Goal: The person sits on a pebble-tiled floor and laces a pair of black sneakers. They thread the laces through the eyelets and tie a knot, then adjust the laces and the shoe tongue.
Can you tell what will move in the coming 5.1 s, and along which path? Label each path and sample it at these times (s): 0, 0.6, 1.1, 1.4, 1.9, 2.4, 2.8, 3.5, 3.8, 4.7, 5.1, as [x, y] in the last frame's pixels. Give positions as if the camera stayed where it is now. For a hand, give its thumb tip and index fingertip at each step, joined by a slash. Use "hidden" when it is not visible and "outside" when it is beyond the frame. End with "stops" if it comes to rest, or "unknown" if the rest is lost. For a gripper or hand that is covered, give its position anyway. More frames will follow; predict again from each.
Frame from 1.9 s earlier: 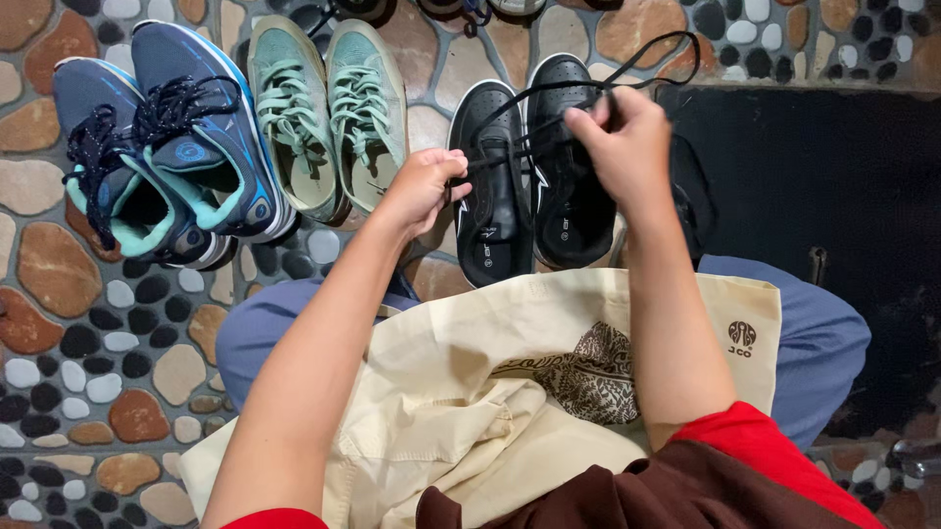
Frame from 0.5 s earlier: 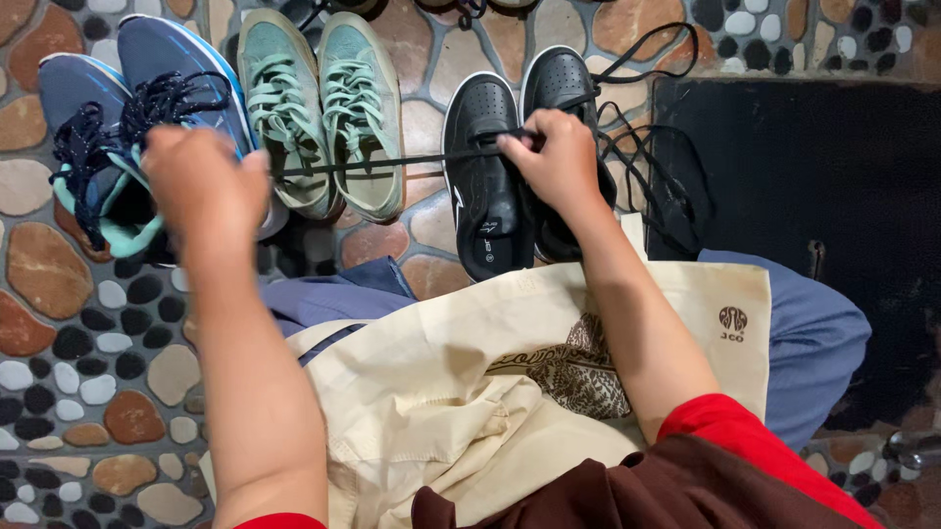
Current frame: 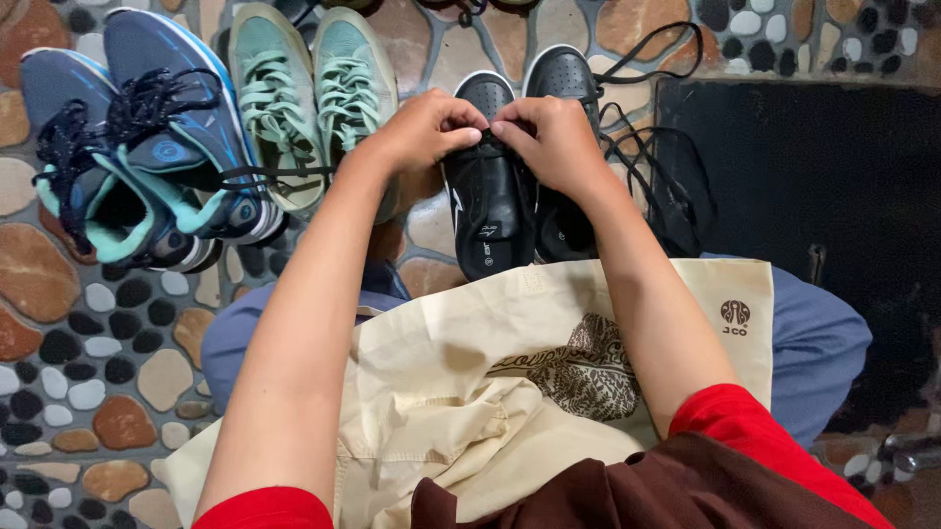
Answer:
black shoelace: [487, 135] [498, 122] [500, 122] [501, 121] [506, 126] [496, 141] [487, 146] [493, 142] [492, 160] [510, 174] [517, 172]
black sneaker with white trim: [488, 179] [490, 176] [494, 174] [493, 175] [490, 177] [489, 173] [486, 172] [490, 180] [491, 195] [496, 207] [497, 203]
left hand: [477, 138]/[483, 130] [487, 121]/[463, 114] [501, 156]/[497, 145] [503, 158]/[499, 146] [498, 150]/[494, 147] [472, 149]/[462, 139] [433, 173]/[429, 162] [468, 135]/[474, 127] [466, 163]/[467, 145] [501, 182]/[488, 172] [510, 172]/[503, 169]
right hand: [497, 128]/[499, 119] [522, 128]/[526, 121] [514, 133]/[516, 138] [520, 131]/[515, 144] [503, 161]/[526, 155] [513, 162]/[528, 140] [518, 154]/[523, 135] [509, 159]/[514, 138] [508, 181]/[511, 154] [505, 205]/[528, 176] [516, 192]/[532, 172]

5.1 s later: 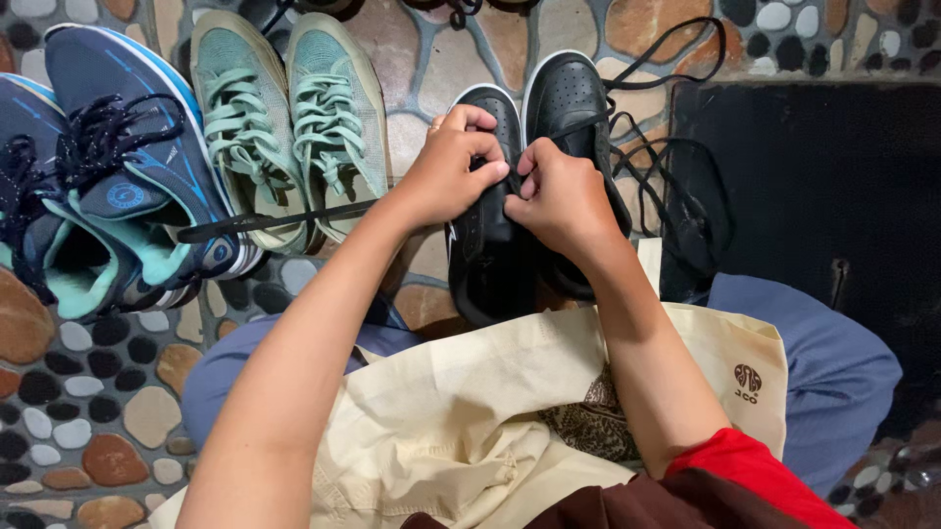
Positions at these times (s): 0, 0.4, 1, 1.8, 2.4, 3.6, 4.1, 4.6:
black shoelace: [512, 173] [492, 165] [481, 166] [477, 156] [481, 156] [502, 158] [506, 155] [496, 148]
left hand: [503, 173]/[496, 170] [473, 151]/[467, 153] [455, 158]/[450, 149] [457, 174]/[452, 160] [459, 153]/[452, 146] [492, 176]/[491, 161] [497, 176]/[494, 164] [487, 172]/[480, 177]
right hand: [511, 197]/[528, 174] [518, 199]/[523, 169] [499, 187]/[494, 156] [487, 160]/[499, 152] [494, 163]/[502, 149] [515, 163]/[512, 149] [528, 148]/[525, 140] [515, 158]/[513, 144]

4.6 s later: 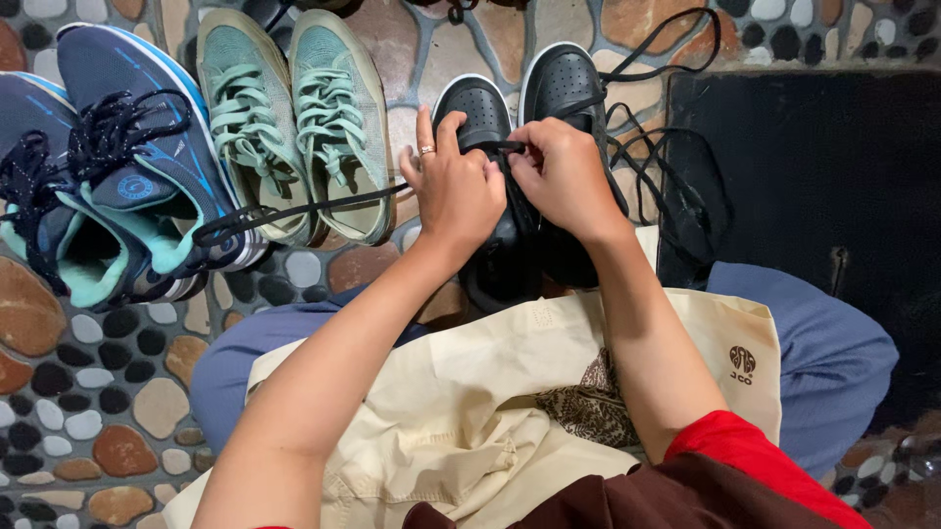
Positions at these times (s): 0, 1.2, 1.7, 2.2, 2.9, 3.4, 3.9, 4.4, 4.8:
black shoelace: [497, 147] [484, 161] [479, 163] [471, 153] [456, 110] [461, 86] [426, 88] [408, 143] [461, 145]
black sneaker with white trim: [494, 194] [487, 194] [485, 193] [481, 186] [475, 161] stops
cream canvas tote bag: [512, 403] [512, 403] [512, 403] [512, 403] [512, 403] [512, 403] [512, 403] [500, 439] [502, 386]
left hand: [489, 171]/[482, 175] [458, 168]/[451, 174] [440, 177]/[435, 187] [440, 162]/[440, 185] [441, 121]/[438, 126] [436, 121]/[428, 117] [295, 148]/[289, 152] [311, 106]/[312, 93] [438, 150]/[430, 137]
right hand: [516, 156]/[514, 142] [504, 176]/[515, 155] [506, 172]/[511, 148] [495, 181]/[496, 133] [467, 86]/[468, 110] [478, 48]/[476, 78] [527, 40]/[521, 53] [553, 399]/[582, 379] [460, 262]/[500, 246]

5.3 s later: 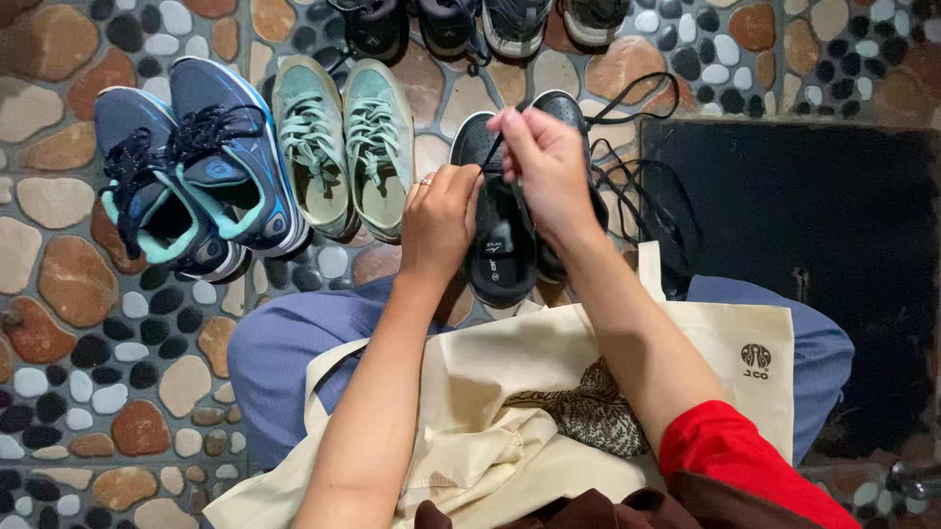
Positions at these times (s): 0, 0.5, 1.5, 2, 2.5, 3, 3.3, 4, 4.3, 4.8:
black shoelace: [494, 148] [490, 74] [488, 148] [492, 146] [493, 147] [492, 147] [494, 148] [497, 172] [507, 169] [510, 164]
left hand: [480, 182]/[475, 175] [445, 180]/[439, 181] [471, 185]/[465, 189] [477, 187]/[470, 194] [492, 192]/[473, 196] [485, 195]/[458, 195] [483, 194]/[457, 197] [476, 189]/[447, 196] [474, 190]/[449, 186] [479, 190]/[477, 173]
right hand: [509, 116]/[492, 132] outside/[518, 13] [492, 205]/[490, 184] [489, 201]/[487, 182] [490, 196]/[489, 189] [495, 193]/[498, 193] [493, 196]/[496, 193] [529, 172]/[524, 176] [567, 146]/[562, 158] [562, 148]/[554, 153]

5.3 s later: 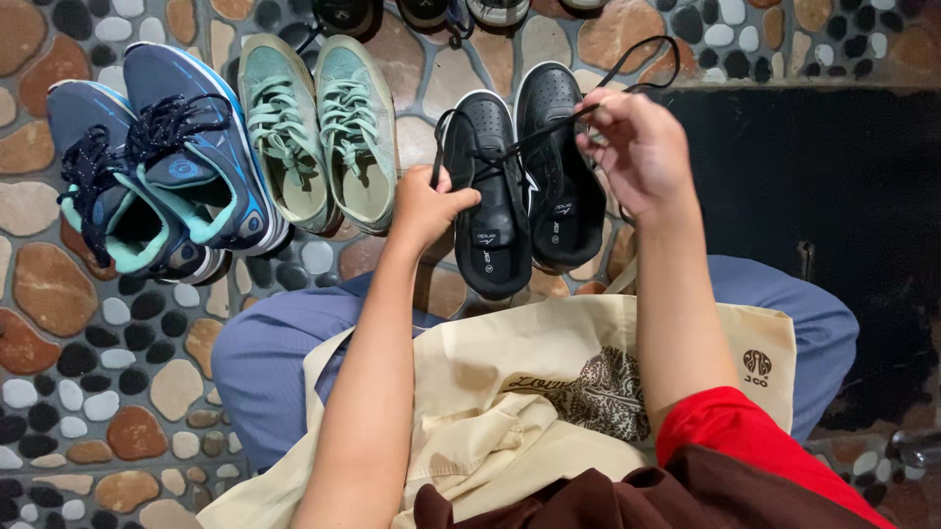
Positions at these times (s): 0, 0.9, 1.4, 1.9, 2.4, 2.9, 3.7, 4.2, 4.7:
black shoelace: [507, 151] [528, 165] [464, 162] [461, 166] [464, 170] [473, 167] [506, 160] [480, 165] [475, 168]
left hand: [473, 199]/[435, 200] [431, 149]/[430, 181] [422, 163]/[424, 178] [416, 164]/[430, 183] [480, 213]/[445, 186] [468, 190]/[437, 193] [476, 197]/[474, 180] [454, 163]/[461, 172] [452, 159]/[458, 166]
right hand: [615, 100]/[600, 103] [701, 145]/[710, 144] [485, 184]/[485, 169] [483, 181]/[483, 173] [480, 182]/[479, 170] [495, 172]/[505, 178] [591, 159]/[597, 160] [489, 185]/[491, 172] [478, 187]/[480, 174]

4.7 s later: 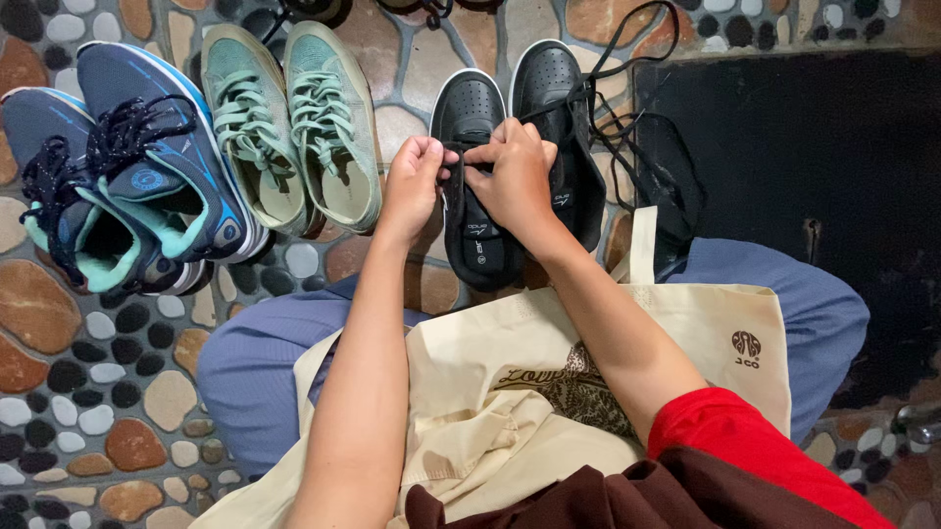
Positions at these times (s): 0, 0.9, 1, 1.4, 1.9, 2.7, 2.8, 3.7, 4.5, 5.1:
black shoelace: [463, 151] [467, 157] [474, 156] [484, 154] [505, 137] [479, 107] [479, 100] [499, 148] stops
black sneaker with white trim: [475, 179] [475, 183] [476, 183] [477, 185] [476, 186] [492, 195] [492, 195] [492, 195] [500, 185] [499, 188]
left hand: [438, 143]/[445, 150] [456, 175]/[435, 150] [455, 174]/[433, 151] [457, 177]/[457, 157] [491, 154]/[488, 167] [387, 89]/[399, 110] [368, 89]/[383, 109] [486, 163]/[476, 121] [492, 191]/[492, 178] [498, 183]/[495, 177]
right hand: [467, 173]/[468, 159] [482, 170]/[490, 175] [497, 163]/[504, 171] [511, 165]/[509, 164] [518, 158]/[513, 144] [582, 132]/[581, 120] [601, 123]/[600, 116] [520, 158]/[524, 151] [513, 165]/[515, 161] [512, 161]/[518, 156]

